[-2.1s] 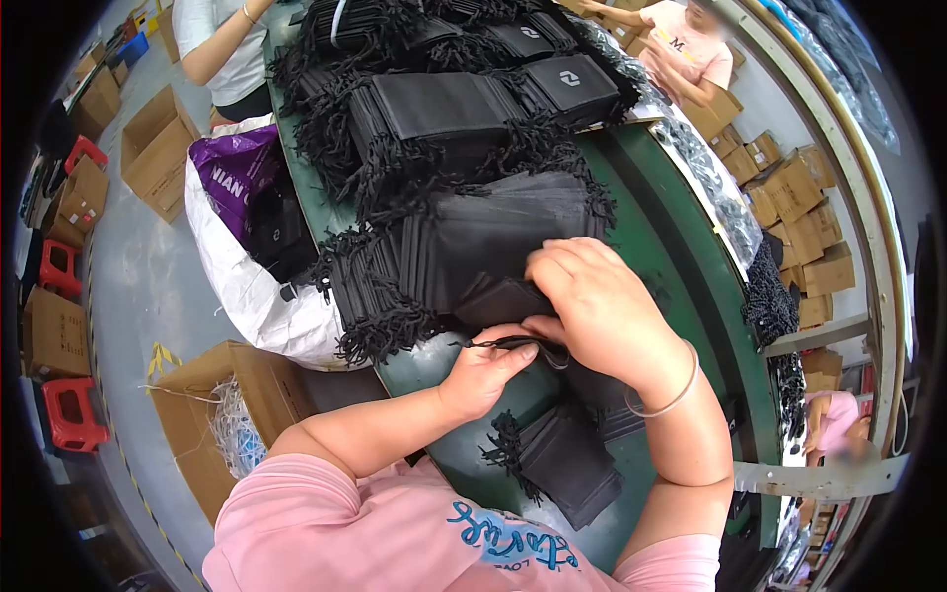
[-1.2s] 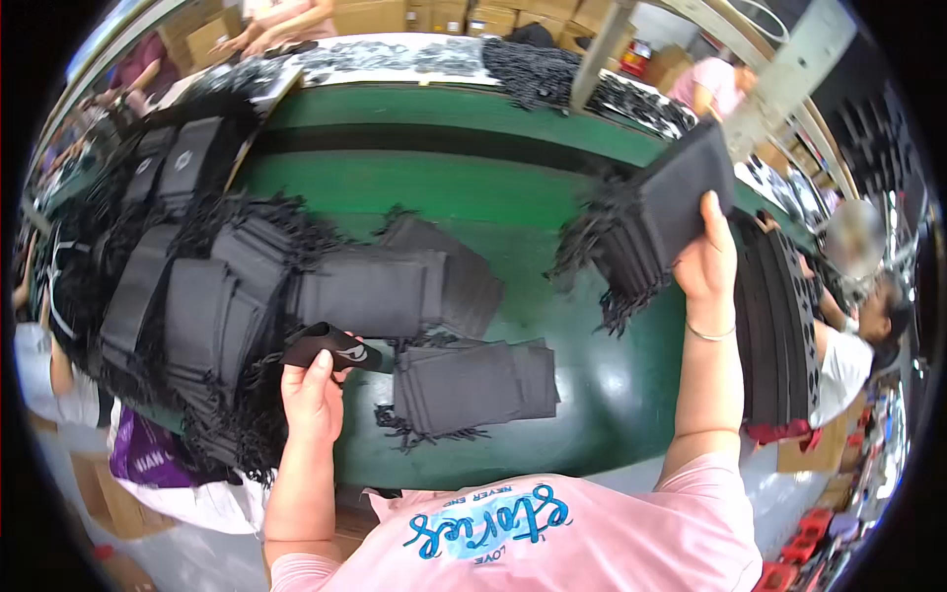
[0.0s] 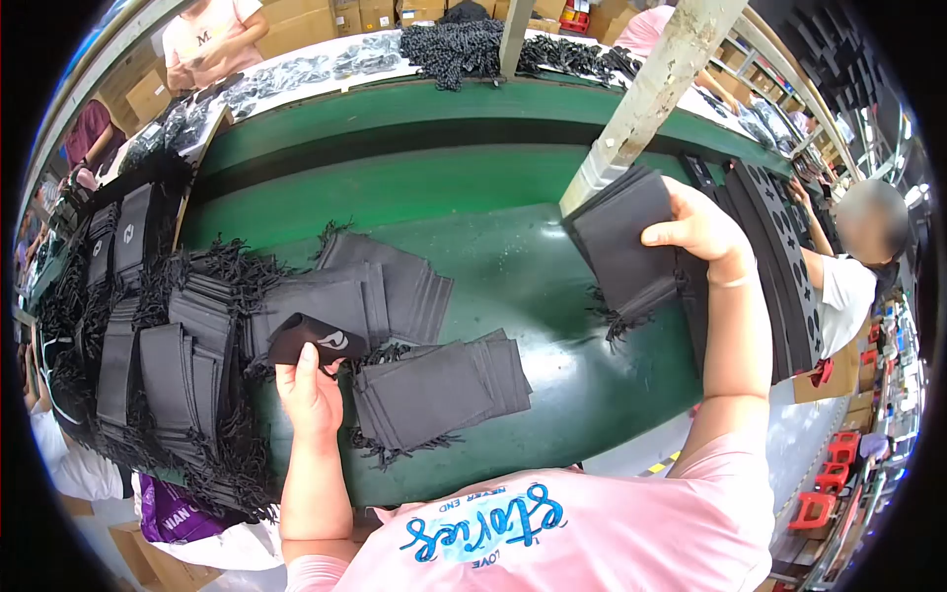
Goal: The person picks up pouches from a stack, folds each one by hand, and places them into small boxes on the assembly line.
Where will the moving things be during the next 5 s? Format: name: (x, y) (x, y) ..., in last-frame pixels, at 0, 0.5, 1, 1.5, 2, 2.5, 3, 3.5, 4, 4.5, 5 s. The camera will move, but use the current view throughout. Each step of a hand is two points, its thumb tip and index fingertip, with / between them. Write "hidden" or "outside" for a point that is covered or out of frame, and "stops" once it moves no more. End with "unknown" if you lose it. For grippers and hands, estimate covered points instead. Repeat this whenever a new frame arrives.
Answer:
stack of black drawstring pouches: (627, 244) (613, 234) (642, 225) (580, 244) (549, 246) stops
black pouch with white logo: (314, 340) (299, 339) (287, 338) (306, 341) (374, 318) (392, 288) (398, 225) (270, 131) (281, 156) (308, 177) (470, 149)
left hand: (309, 350)/(302, 332) (301, 351)/(293, 334) (294, 349)/(286, 334) (310, 348)/(303, 331) (362, 327)/(368, 311) (363, 300)/(353, 275) (339, 234)/(340, 214) (268, 114)/(270, 104) (280, 146)/(282, 140) (302, 171)/(304, 163) (325, 162)/(316, 152)
right hand: (649, 230)/(631, 184) (636, 222)/(609, 178) (675, 199)/(655, 173) (621, 247)/(607, 239) (560, 321)/(547, 312) (393, 277)/(397, 254) (393, 217)/(396, 199) (291, 116)/(300, 102) (298, 145)/(301, 142) (332, 156)/(333, 151) (336, 195)/(342, 191)

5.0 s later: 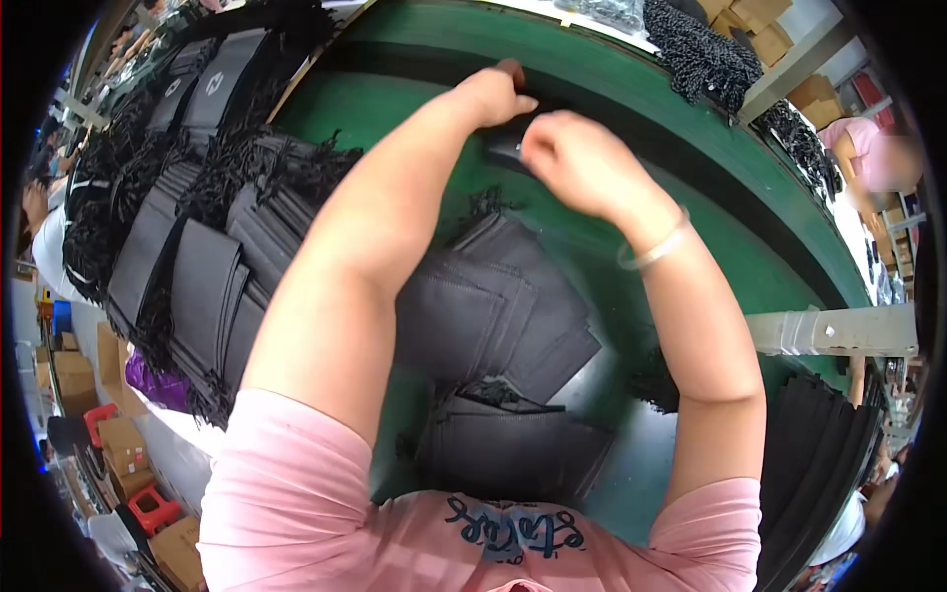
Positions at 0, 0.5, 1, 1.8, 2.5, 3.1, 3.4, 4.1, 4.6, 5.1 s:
black pouch with white logo: hidden (501, 495) (504, 468) (590, 422) (567, 396) (535, 451) (406, 455) (537, 218) (611, 177) (614, 197)
small open black box: hidden hidden hidden hidden (263, 106) (263, 106) (359, 63) (566, 198) (583, 201) (599, 207)
left hand: (519, 100)/(511, 80) (492, 273)/(500, 218) (463, 483)/(449, 459) (552, 399)/(574, 377) (543, 363)/(554, 331) (519, 382)/(539, 353) (431, 386)/(439, 342) (483, 162)/(479, 134) (574, 142)/(576, 133) (589, 159)/(594, 151)
right hand: (530, 167)/(537, 163) (458, 303)/(473, 251) (531, 440)/(544, 415) (588, 362)/(578, 333) (576, 365)/(592, 349) (598, 245)/(588, 226) (391, 97)/(396, 64) (585, 223)/(577, 161) (621, 167)/(622, 151) (642, 174)/(639, 158)

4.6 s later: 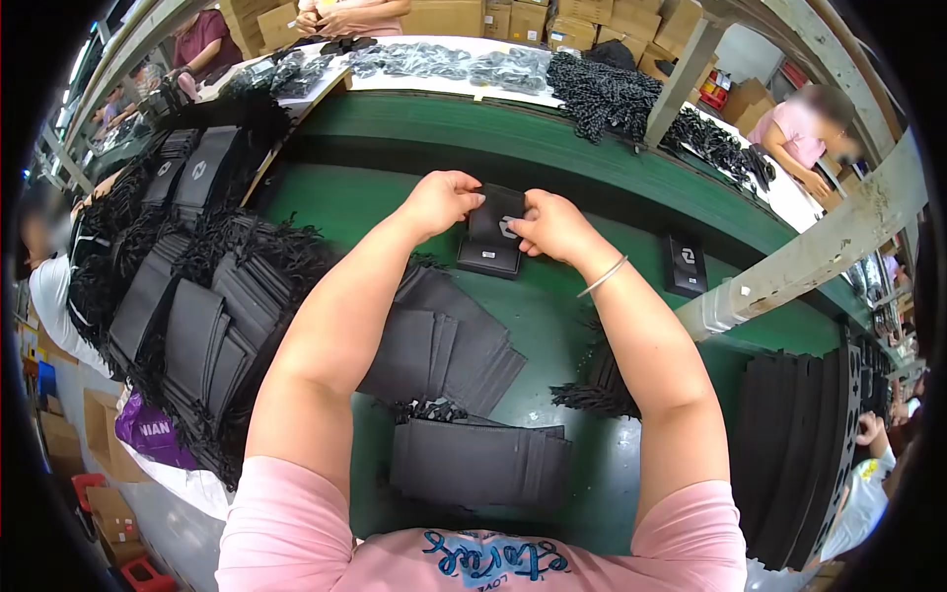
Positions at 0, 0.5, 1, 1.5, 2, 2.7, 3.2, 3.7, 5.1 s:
black pouch with white logo: (496, 218) (516, 237) (542, 233) (750, 348) stops
black pouch with white logo: hidden hidden hidden (393, 354) (364, 324) (449, 341) (431, 344) (424, 352) (426, 381)
small open black box: (490, 246) (511, 250) (537, 245) (751, 350) stops
left hand: (475, 199)/(479, 191) (498, 212)/(503, 204) (528, 211)/(519, 192) (426, 268)/(429, 250) (315, 304)/(306, 290) (422, 367)/(416, 333) (401, 346)/(390, 308) (402, 347)/(406, 321) (399, 385)/(401, 363)
right hand: (515, 210)/(517, 198) (548, 215)/(544, 202) (569, 214)/(566, 204) (469, 333)/(473, 301) (398, 319)/(402, 287) (445, 329)/(438, 313) (437, 340)/(439, 325) (436, 351)/(435, 336) (437, 376)/(431, 360)

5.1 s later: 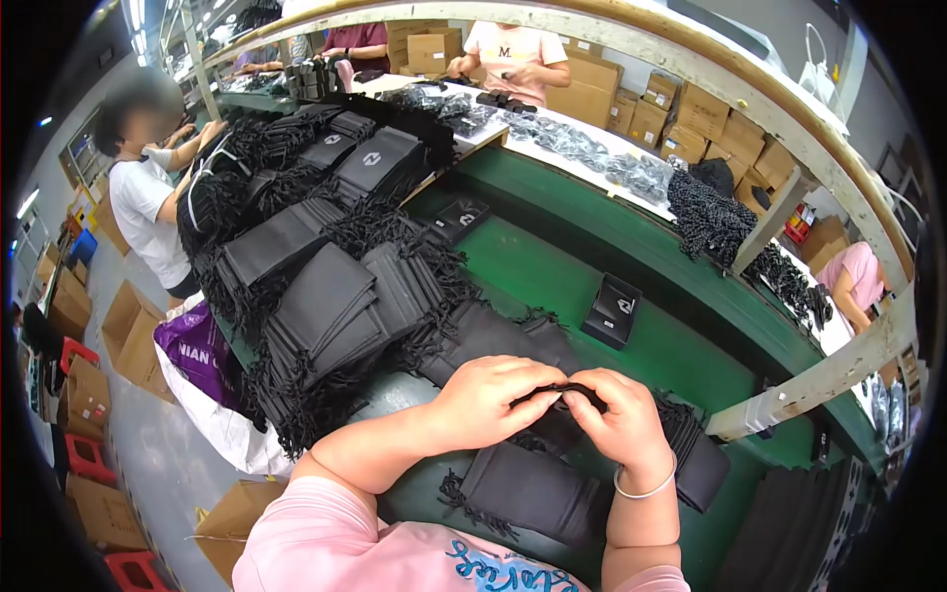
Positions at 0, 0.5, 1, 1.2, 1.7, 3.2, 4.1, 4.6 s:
black pouch with white logo: (559, 400) (561, 405) (564, 400) (568, 398) (563, 389) (561, 228) (578, 284) (595, 298)
small open black box: hidden hidden (459, 199) (459, 199) (459, 199) (459, 199) (578, 288) (597, 304)
left hand: (548, 394)/(562, 376) (540, 400)/(553, 382) (546, 397)/(559, 380) (547, 395)/(559, 379) (545, 382)/(555, 367) (549, 209)/(550, 200) (565, 265)/(563, 261) (586, 271)/(583, 258)
right hand: (572, 397)/(575, 383) (565, 403)/(567, 389) (568, 401)/(572, 387) (572, 398)/(576, 384) (576, 393)/(577, 376) (570, 225)/(571, 215) (593, 270)/(596, 265) (617, 283)/(619, 281)

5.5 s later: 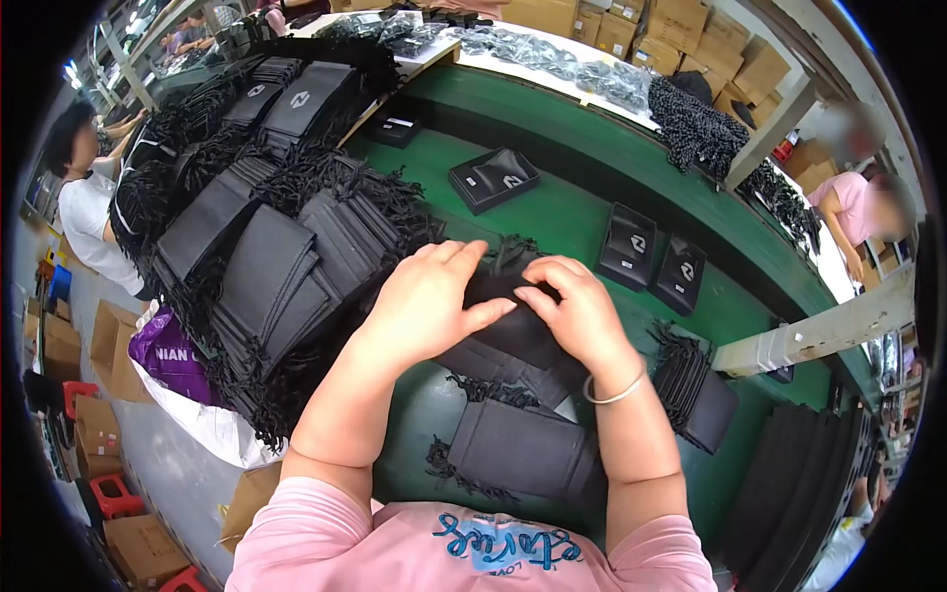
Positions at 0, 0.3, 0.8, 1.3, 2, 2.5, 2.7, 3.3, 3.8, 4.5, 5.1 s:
black pouch with white logo: (506, 308) (551, 313) (539, 284) (576, 165) (494, 139) (516, 174) (528, 180) (547, 184) (582, 193) stops
black pouch with white logo: hidden hidden hidden hidden hidden hidden hidden (473, 319) (483, 274) (551, 273) (568, 258)
left hand: (486, 290)/(476, 255) (530, 328)/(530, 282) (531, 304)/(539, 260) (555, 140)/(565, 130) (481, 119)/(484, 117) (503, 148)/(503, 147) (514, 155)/(512, 149) (530, 130)/(531, 117) (479, 247)/(467, 202) (527, 287)/(537, 247) (544, 254)/(554, 218)
right hand: (533, 291)/(534, 270) (557, 298)/(548, 283) (560, 294)/(554, 270) (585, 160)/(584, 156) (510, 123)/(511, 121) (541, 152)/(540, 154) (553, 159)/(551, 158) (544, 208)/(554, 213) (517, 292)/(525, 276) (571, 265)/(559, 258) (575, 259)/(584, 250)

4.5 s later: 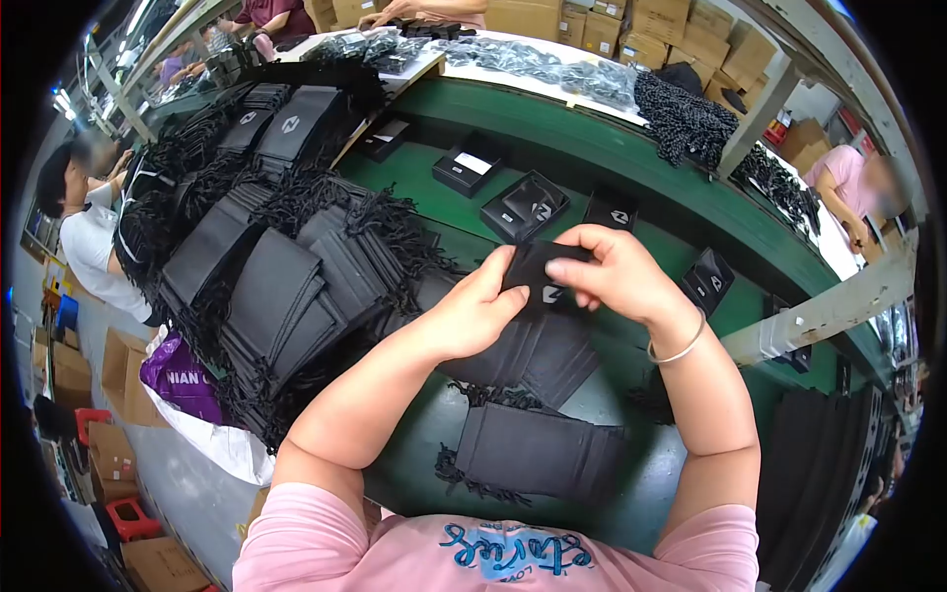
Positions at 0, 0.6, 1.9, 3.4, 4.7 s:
black pouch with white logo: (545, 277) (560, 261) (569, 206) (663, 237) (663, 237)
black pouch with white logo: hidden hidden (479, 354) (564, 267) (597, 209)
left hand: (521, 292)/(527, 252) (535, 259)/(541, 222) (558, 184)/(562, 168) (553, 276)/(558, 249) (597, 177)/(602, 171)
right hand: (560, 268)/(548, 262) (566, 261)/(574, 251) (592, 186)/(593, 184) (588, 263)/(578, 252) (630, 194)/(629, 187)

